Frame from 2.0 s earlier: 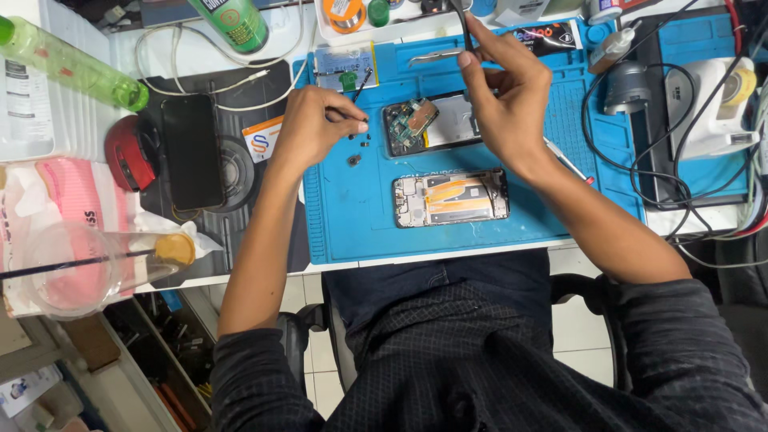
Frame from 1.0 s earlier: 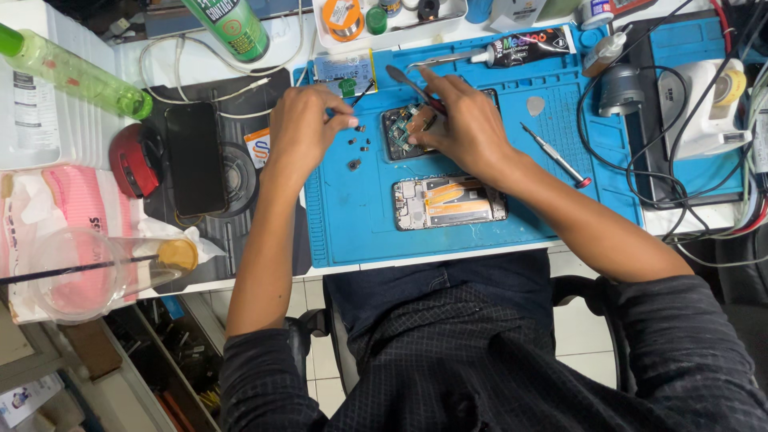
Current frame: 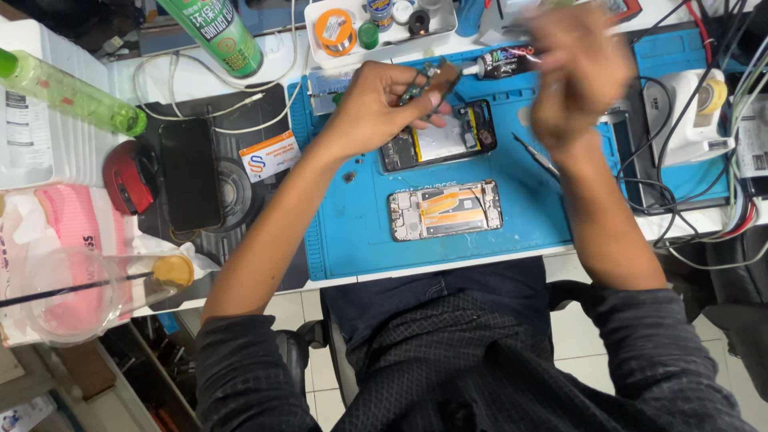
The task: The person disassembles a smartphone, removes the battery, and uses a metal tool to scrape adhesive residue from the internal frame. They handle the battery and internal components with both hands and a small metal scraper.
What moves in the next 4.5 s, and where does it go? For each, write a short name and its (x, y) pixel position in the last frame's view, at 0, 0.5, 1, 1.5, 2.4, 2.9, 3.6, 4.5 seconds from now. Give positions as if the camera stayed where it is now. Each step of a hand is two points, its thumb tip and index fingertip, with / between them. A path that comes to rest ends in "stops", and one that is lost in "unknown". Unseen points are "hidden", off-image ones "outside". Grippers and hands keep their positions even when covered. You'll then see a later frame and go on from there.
green phone circuit board with copper shield: (427, 89) (422, 83) (413, 75) stops
gray scraper tool with red handle: (546, 30) (561, 18) (573, 9) (571, 16) (574, 20) (548, 22) (464, 53) (442, 88)
left hand: (438, 97)/(445, 95) (422, 91)/(432, 89) (415, 82)/(419, 68) (415, 83)/(416, 63) (408, 80)/(413, 66) (408, 81)/(413, 66) (409, 78)/(416, 67) (407, 79)/(411, 73)
right hand: (534, 47)/(543, 28) (552, 6)/outside outside/(566, 3) (569, 20)/(567, 18) (572, 25)/(573, 26) (548, 26)/(546, 14) (486, 68)/(474, 44) (465, 94)/(450, 76)

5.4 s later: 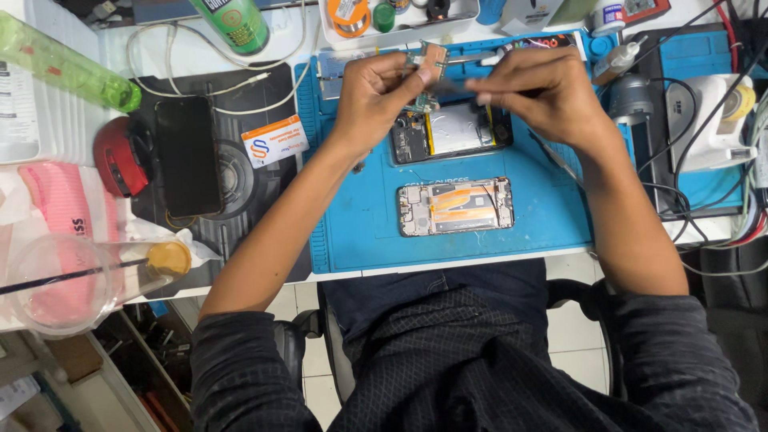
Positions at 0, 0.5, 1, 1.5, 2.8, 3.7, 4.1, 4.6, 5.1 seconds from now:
gray scraper tool with red handle: (466, 88) (466, 91) (470, 86) (474, 80) (484, 76) (471, 58) (466, 81) (469, 82) (468, 75)
left hand: (427, 74)/(424, 87) (423, 77)/(429, 78) (429, 77)/(433, 84) (428, 79)/(429, 92) (433, 81)/(431, 88) (422, 71)/(431, 73) stops
right hand: (480, 93)/(472, 80) (483, 95)/(474, 80) (486, 92)/(480, 80) (486, 86)/(481, 72) (497, 84)/(495, 69) (480, 79)/(478, 61) stops

